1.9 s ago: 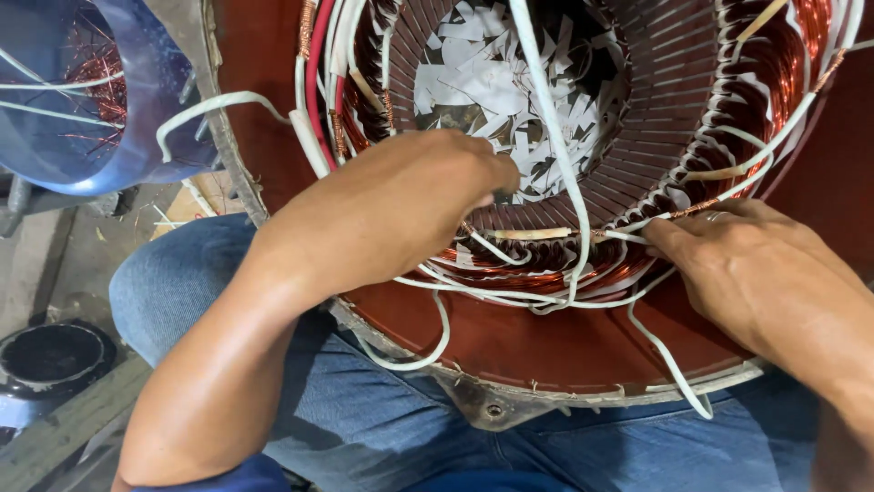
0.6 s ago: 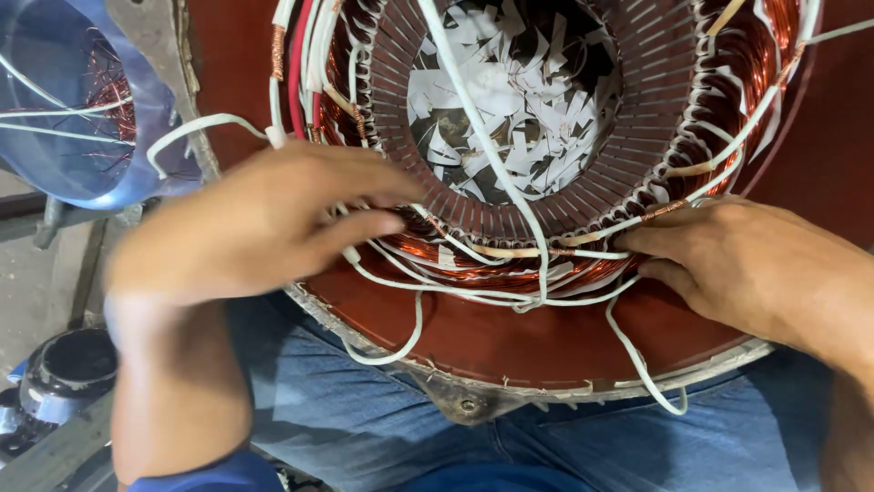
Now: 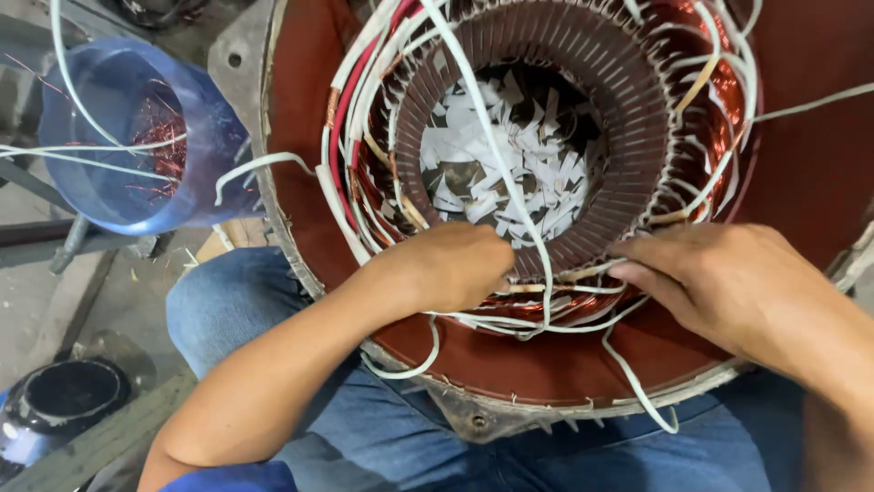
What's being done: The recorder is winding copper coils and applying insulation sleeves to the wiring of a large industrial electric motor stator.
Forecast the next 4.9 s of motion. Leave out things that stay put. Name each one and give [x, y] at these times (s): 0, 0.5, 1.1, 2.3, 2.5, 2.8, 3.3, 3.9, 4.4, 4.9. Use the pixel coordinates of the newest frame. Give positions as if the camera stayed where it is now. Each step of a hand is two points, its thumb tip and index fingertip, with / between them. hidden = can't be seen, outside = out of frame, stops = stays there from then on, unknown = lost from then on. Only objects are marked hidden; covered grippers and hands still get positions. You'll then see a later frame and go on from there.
spliced copper wire with tan and white sleeves: [535, 287] [544, 277] [543, 270] [533, 274] [528, 277] [536, 282] [547, 267] [531, 262] stops
left hand: [493, 282]/[472, 287] [501, 277]/[480, 275] [506, 283]/[468, 281] [496, 254]/[468, 262] [480, 227]/[460, 229] [500, 264]/[470, 260] [499, 265]/[473, 258] [494, 219]/[489, 214] [479, 219]/[465, 205] [478, 264]/[464, 270]
right hand: [626, 282]/[625, 257] [587, 253]/[558, 240] [664, 280]/[634, 244] [642, 294]/[615, 271] [636, 297]/[618, 271] [643, 299]/[622, 277] [647, 291]/[634, 270] [644, 285]/[627, 257] [645, 284]/[632, 264] [688, 271]/[636, 238]

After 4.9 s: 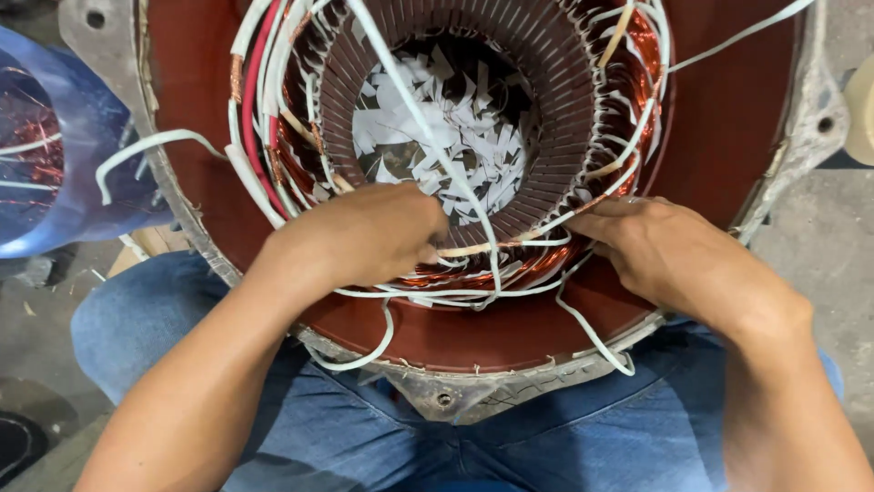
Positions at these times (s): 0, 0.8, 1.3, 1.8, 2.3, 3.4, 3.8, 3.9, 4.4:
left hand: [424, 255]/[410, 261] [429, 204]/[404, 208] [430, 232]/[442, 218] [425, 242]/[432, 239] [433, 245]/[422, 245] [428, 257]/[408, 258] [430, 265]/[424, 268] [441, 276]/[435, 268] [439, 268]/[419, 267]
right hand: [626, 249]/[577, 220] [616, 253]/[590, 232] [574, 256]/[574, 237] [565, 238]/[593, 250] [609, 298]/[548, 284] [574, 319]/[542, 299] [589, 316]/[552, 308] [592, 320]/[568, 317] [618, 306]/[566, 298]

